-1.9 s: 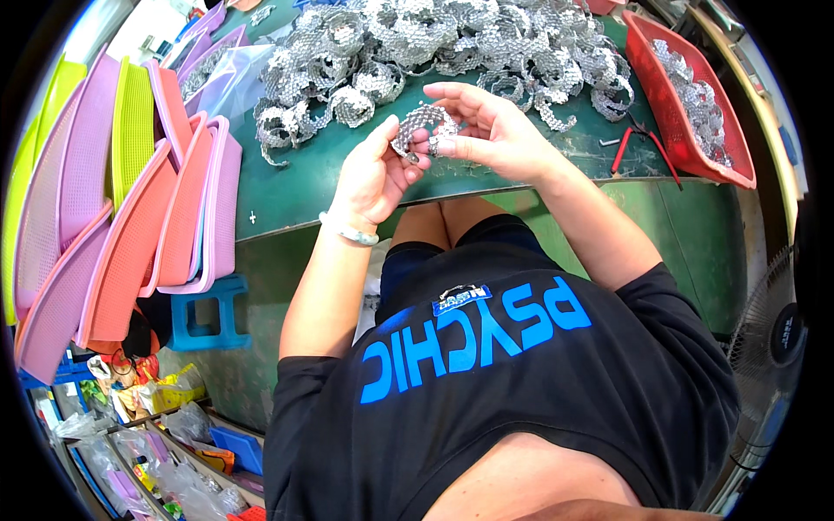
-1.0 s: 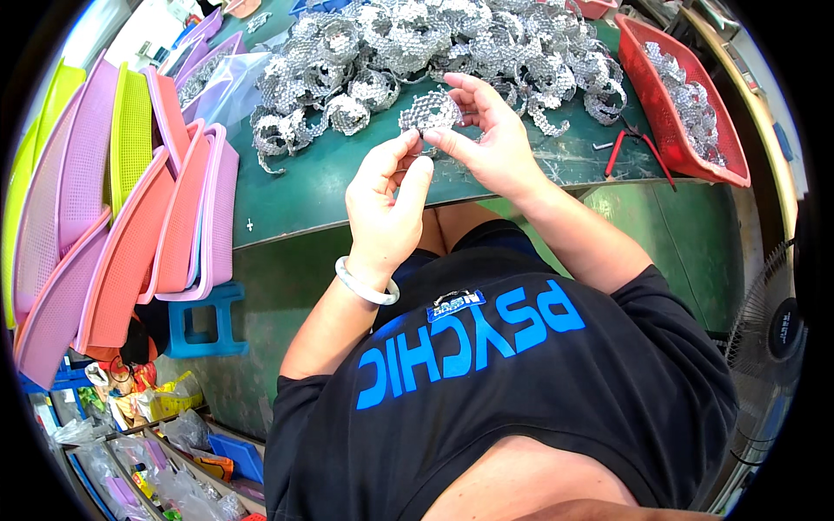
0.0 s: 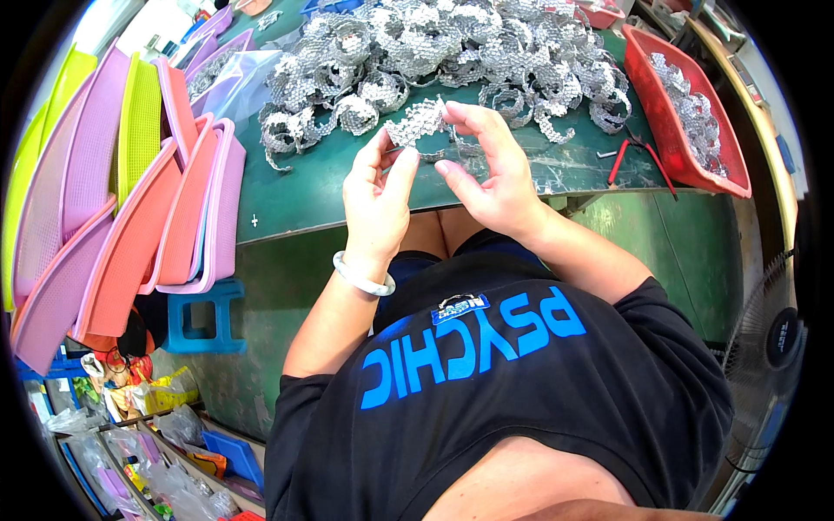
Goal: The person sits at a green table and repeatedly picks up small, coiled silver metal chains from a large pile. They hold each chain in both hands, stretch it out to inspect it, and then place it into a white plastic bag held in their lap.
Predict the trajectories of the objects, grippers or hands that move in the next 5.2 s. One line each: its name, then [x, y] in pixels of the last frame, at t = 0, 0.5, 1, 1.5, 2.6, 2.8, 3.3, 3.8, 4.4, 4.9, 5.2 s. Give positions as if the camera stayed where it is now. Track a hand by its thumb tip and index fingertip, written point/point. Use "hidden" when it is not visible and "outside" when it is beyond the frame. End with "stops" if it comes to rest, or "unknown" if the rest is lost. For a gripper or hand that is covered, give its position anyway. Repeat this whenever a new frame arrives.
silver metal link bracelet: [416, 124] [407, 131] [398, 136] [394, 143] [391, 146] [395, 153] [396, 155] [399, 156] [423, 165] [424, 152] [425, 146]
left hand: [408, 152]/[395, 125] [405, 146]/[405, 130] [393, 150]/[390, 133] [362, 150]/[410, 133] [348, 142]/[413, 132] [358, 141]/[420, 148] [363, 143]/[418, 158] [370, 146]/[425, 158] [385, 137]/[418, 158] [400, 149]/[402, 138] [438, 171]/[398, 129]
right hand: [445, 166]/[449, 110] [436, 190]/[427, 152] [424, 213]/[408, 190] [430, 217]/[413, 196] [438, 172]/[432, 125] [440, 156]/[431, 113] [440, 159]/[422, 121] [436, 161]/[424, 122] [432, 168]/[417, 124] [435, 177]/[427, 116] [438, 181]/[428, 123]

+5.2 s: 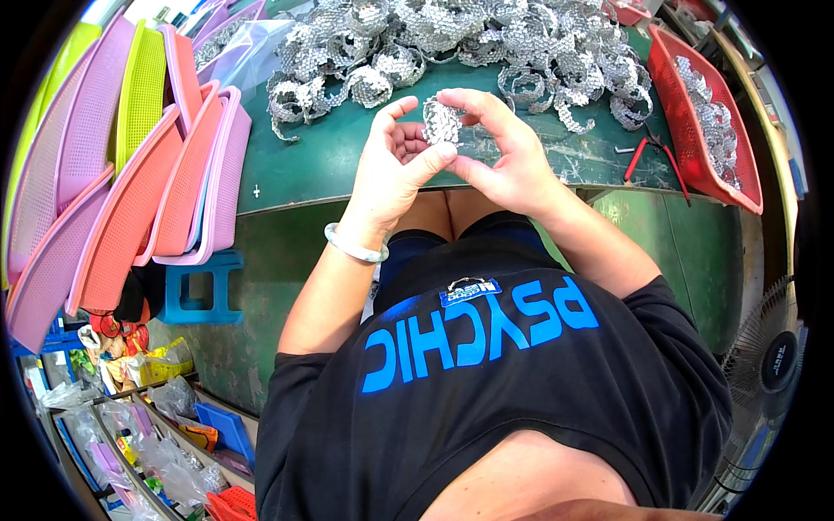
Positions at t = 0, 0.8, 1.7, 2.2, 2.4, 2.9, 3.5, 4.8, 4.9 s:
silver metal link bracelet: [442, 122] [450, 127] [443, 129] [437, 128] [436, 129] [424, 125] [322, 262] hidden hidden
silver metal link bracelet: [444, 112] [444, 112] [444, 112] [444, 112] [444, 112] [444, 112] [444, 112] [408, 127] [402, 131]
left hand: [454, 150]/[413, 103] [454, 171]/[408, 88] [455, 151]/[412, 92] [455, 159]/[402, 84] [454, 160]/[401, 83] [452, 158]/[377, 79] [329, 274]/[310, 247] [378, 136]/[398, 135] [384, 129]/[405, 133]
right hand: [452, 160]/[447, 99] [459, 146]/[458, 76] [460, 166]/[451, 116] [466, 172]/[453, 133] [466, 174]/[454, 136] [474, 170]/[461, 131] [484, 147]/[470, 119] [442, 137]/[406, 99] [439, 142]/[397, 105]

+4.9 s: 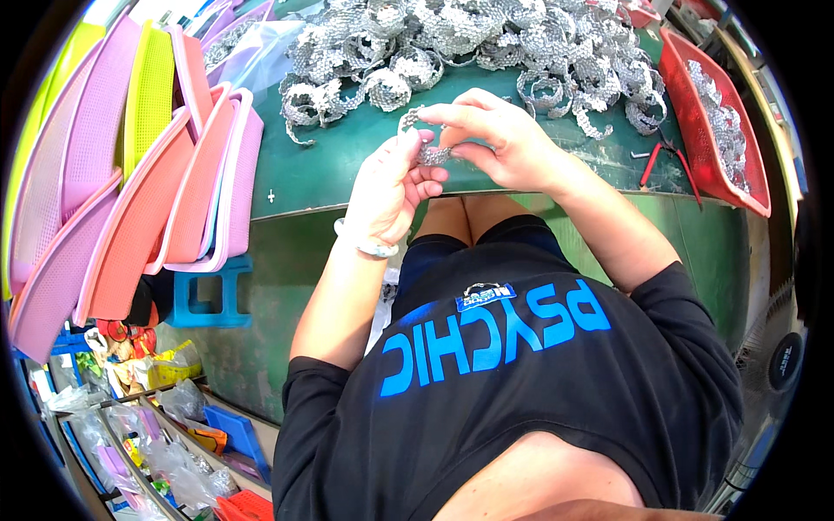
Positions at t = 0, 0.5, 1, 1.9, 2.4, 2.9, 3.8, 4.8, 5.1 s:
silver metal link bracelet: [424, 135] [416, 128] [423, 130] [432, 130] [437, 128] [441, 128] [442, 130] [452, 125] [459, 118]
left hand: [407, 133]/[427, 138] [387, 137]/[414, 130] [401, 141]/[440, 128] [398, 138]/[431, 130] [421, 151]/[435, 134] [415, 150]/[438, 138] [410, 151]/[428, 133] [402, 148]/[406, 133] [436, 165]/[436, 145]
right hand: [463, 147]/[422, 109] [448, 147]/[442, 78] [437, 158]/[438, 78] [448, 160]/[440, 83] [457, 159]/[445, 85] [459, 158]/[454, 82] [475, 161]/[469, 83] [459, 153]/[475, 82] [461, 148]/[484, 76]

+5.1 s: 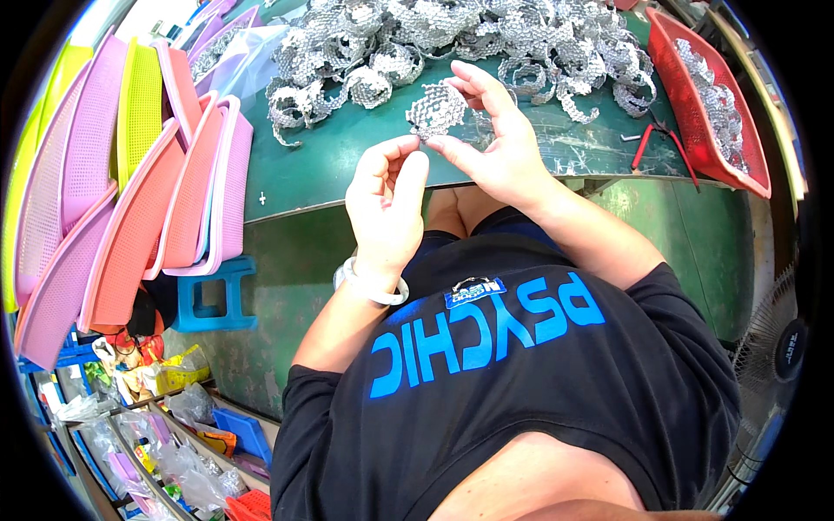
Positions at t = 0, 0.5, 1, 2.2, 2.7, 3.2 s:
silver metal link bracelet: [437, 111] [440, 108] [426, 110] [400, 124] [395, 128] [390, 131]
left hand: [413, 159]/[413, 139] [416, 158]/[414, 133] [401, 150]/[399, 129] [409, 143]/[389, 124] [386, 144]/[389, 131] [370, 147]/[389, 128]
right hand: [439, 141]/[456, 66] [440, 141]/[456, 71] [445, 145]/[455, 78] [442, 171]/[428, 117] [436, 186]/[413, 144] [437, 161]/[431, 110]

